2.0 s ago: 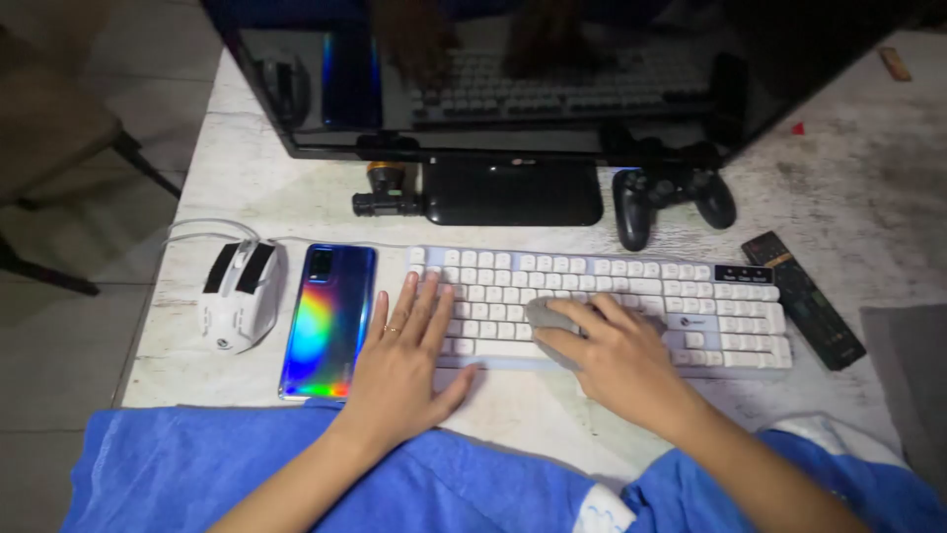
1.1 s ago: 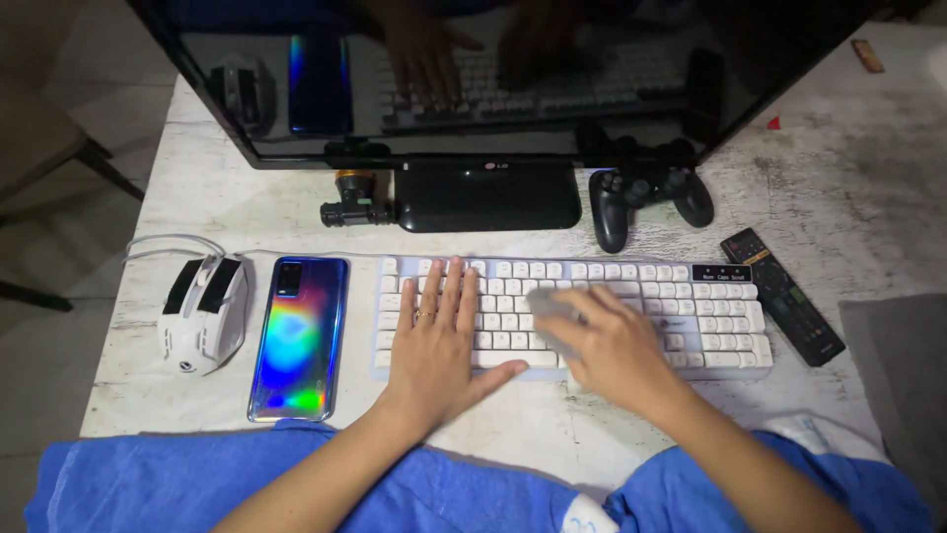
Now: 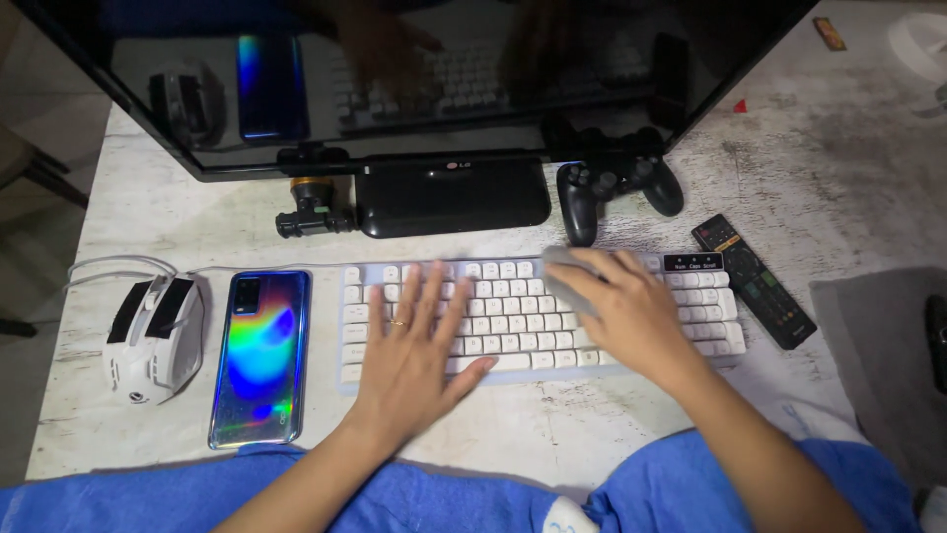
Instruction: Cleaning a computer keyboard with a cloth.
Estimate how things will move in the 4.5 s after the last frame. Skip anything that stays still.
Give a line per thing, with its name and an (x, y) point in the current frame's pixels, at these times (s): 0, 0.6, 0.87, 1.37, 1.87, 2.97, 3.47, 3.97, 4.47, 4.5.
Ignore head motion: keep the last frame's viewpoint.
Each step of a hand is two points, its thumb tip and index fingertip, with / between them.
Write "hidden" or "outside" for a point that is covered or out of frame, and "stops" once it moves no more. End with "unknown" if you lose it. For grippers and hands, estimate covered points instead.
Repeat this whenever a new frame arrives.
small grey cloth: (570, 280) (546, 312) (562, 296) (554, 318) (541, 339) (483, 367) (468, 371) (473, 370) (500, 363) (491, 363)
left hand: (490, 358)/(461, 280) (489, 359)/(484, 296) (489, 359)/(483, 295) (490, 362)/(484, 296) (489, 362)/(481, 296) (446, 348)/(440, 274) (438, 338)/(438, 277) stops
right hand: (583, 311)/(551, 268) (551, 352)/(528, 297) (565, 332)/(549, 295) (567, 359)/(537, 324) (564, 377)/(533, 354) (506, 411)/(474, 385) (488, 413)/(454, 385) (496, 409)/(458, 384) (522, 401)/(487, 377) (515, 402)/(482, 378)

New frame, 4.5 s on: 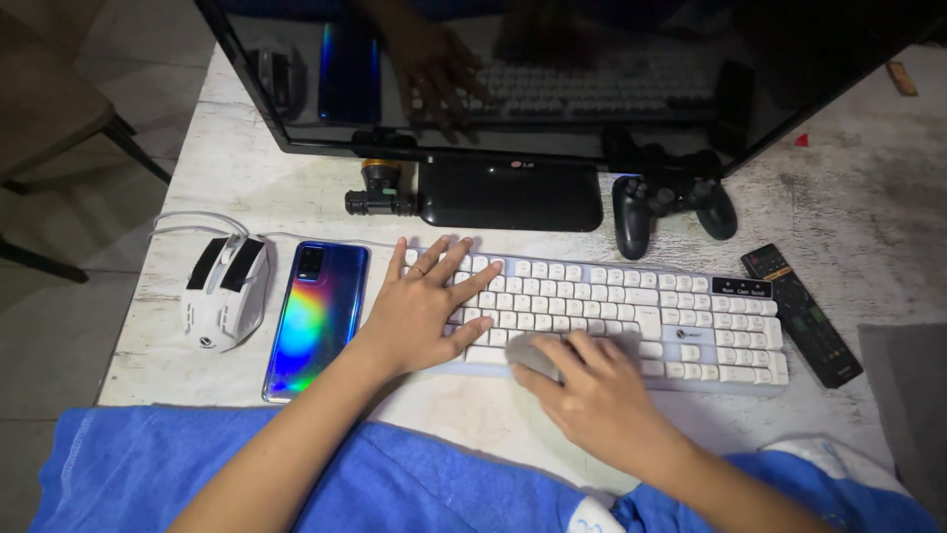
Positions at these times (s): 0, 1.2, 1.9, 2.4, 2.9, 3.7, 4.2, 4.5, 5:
small grey cloth: (536, 354) (558, 314) (604, 293) (608, 267) (609, 249) (671, 260) (720, 318) (697, 335) (695, 342)
left hand: (488, 324)/(499, 265) (489, 323)/(500, 265) (506, 326)/(515, 264) (527, 358)/(542, 312) (525, 356)/(542, 310) (530, 355)/(547, 307) (556, 368)/(580, 325) (618, 395)/(644, 349) (617, 392)/(644, 347)
right hand: (555, 395)/(526, 367) (552, 350)/(540, 320) (602, 324)/(592, 298) (601, 296)/(588, 281) (606, 275)/(590, 262) (663, 287)/(646, 270) (715, 351)/(697, 324) (691, 367)/(676, 347) (705, 378)/(686, 361)

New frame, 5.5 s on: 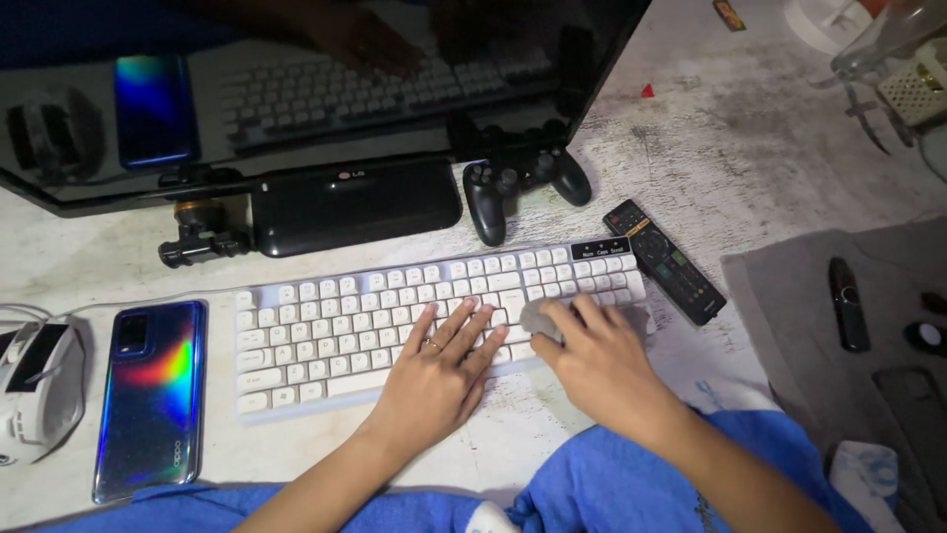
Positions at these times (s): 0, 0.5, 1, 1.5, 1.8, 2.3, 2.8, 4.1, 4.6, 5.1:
small grey cloth: (543, 320) (560, 314) (596, 293) (579, 264) (581, 276) (574, 263) (590, 257) (591, 300) (579, 261) (579, 272)
right hand: (559, 358)/(543, 342) (573, 347)/(552, 333) (605, 330)/(582, 310) (567, 297)/(561, 269) (583, 304)/(566, 282) (576, 292)/(563, 275) (587, 289)/(578, 275) (610, 332)/(581, 298) (585, 280)/(578, 247) (593, 303)/(571, 272)

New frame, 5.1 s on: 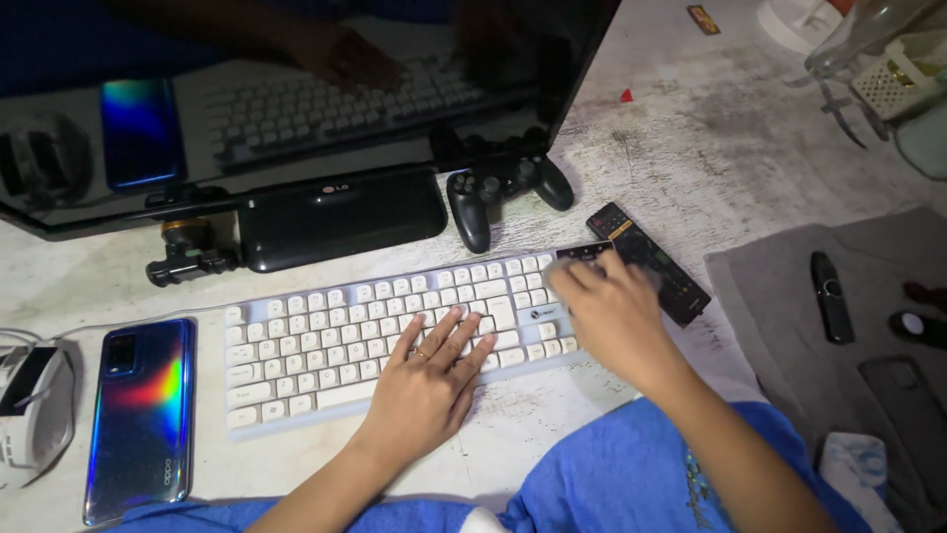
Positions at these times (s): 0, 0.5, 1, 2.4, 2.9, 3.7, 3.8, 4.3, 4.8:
small grey cloth: (564, 277) (612, 294) (595, 317) (573, 332) (533, 334) (636, 290) (625, 293) (621, 305) (598, 293)
left hand: (474, 384)/(487, 338) (475, 384)/(490, 336) (447, 352)/(431, 294) (445, 355)/(424, 293) (442, 356)/(419, 296) (448, 355)/(427, 293) (447, 355)/(426, 293) (451, 391)/(409, 278) (452, 394)/(409, 281)
right hand: (579, 307)/(556, 278) (618, 309)/(602, 272) (591, 333)/(591, 309) (586, 354)/(562, 326) (554, 377)/(524, 350) (635, 301)/(628, 278) (624, 308)/(610, 288) (623, 337)/(608, 297) (606, 332)/(580, 287)

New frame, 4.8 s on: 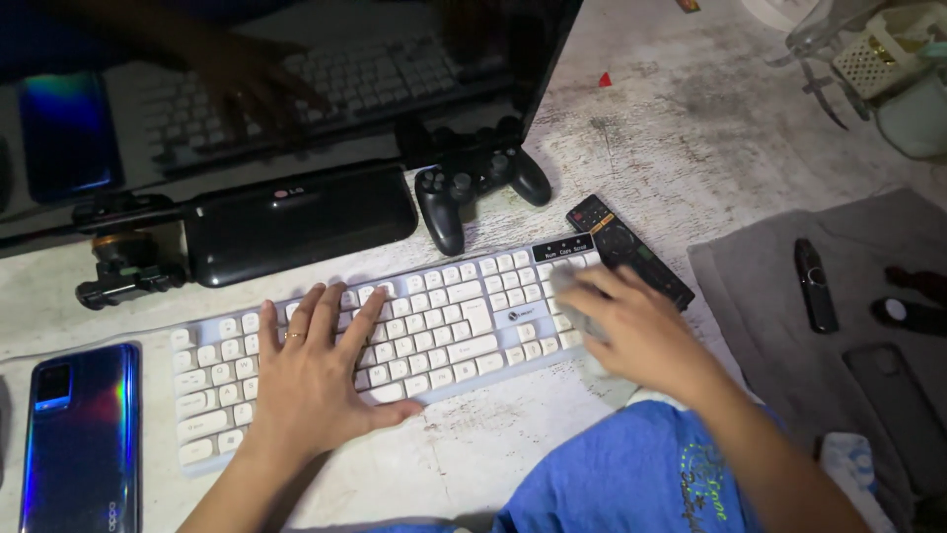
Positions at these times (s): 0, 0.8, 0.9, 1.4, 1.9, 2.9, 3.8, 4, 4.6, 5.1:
small grey cloth: (577, 298) (584, 268) (595, 291) (546, 269) (574, 257) (606, 260) (600, 304) (566, 281) (527, 295) (510, 281)
right hand: (587, 338)/(558, 292) (597, 309)/(570, 270) (615, 325)/(584, 296) (573, 296)/(545, 288) (609, 293)/(572, 276) (617, 305)/(594, 267) (626, 327)/(587, 308) (592, 316)/(554, 286) (543, 326)/(507, 290) (528, 312)/(497, 273)

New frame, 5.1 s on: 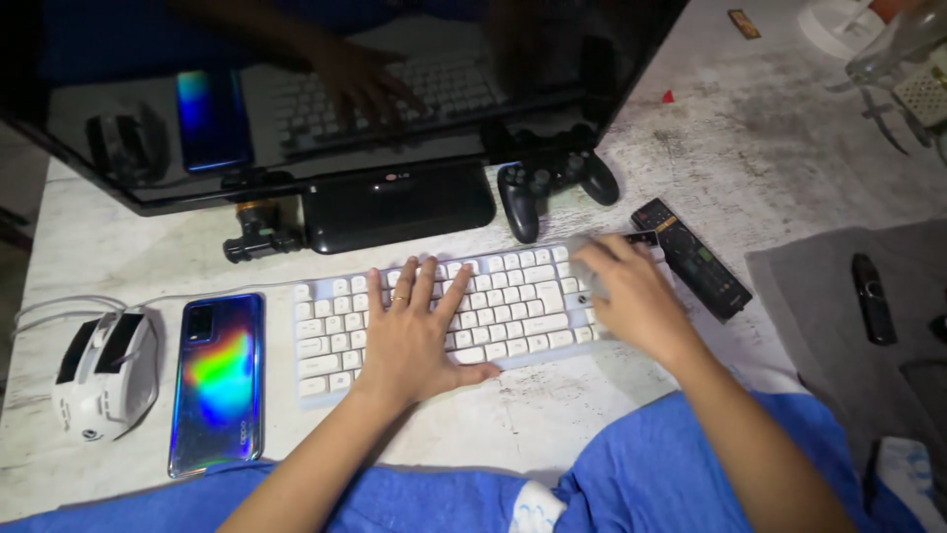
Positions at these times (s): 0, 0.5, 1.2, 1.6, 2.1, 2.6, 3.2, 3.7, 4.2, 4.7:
small grey cloth: (586, 264) (583, 308) (547, 291) (558, 282) (529, 305) (553, 316) (514, 303) (519, 297) (532, 303) (513, 275)
left hand: (497, 372)/(463, 264) (502, 377)/(464, 268) (500, 368)/(457, 266) (499, 367)/(454, 267) (497, 368)/(454, 268) (498, 367)/(456, 269) (498, 366)/(453, 269) (495, 368)/(453, 267) (475, 351)/(433, 272) (411, 361)/(375, 298)
right hand: (600, 292)/(575, 255) (605, 335)/(562, 301) (543, 337)/(525, 288) (547, 307)/(554, 282) (554, 363)/(519, 328) (583, 358)/(537, 320) (541, 347)/(508, 307) (539, 341)/(510, 311) (554, 338)/(517, 296) (538, 308)/(499, 273)

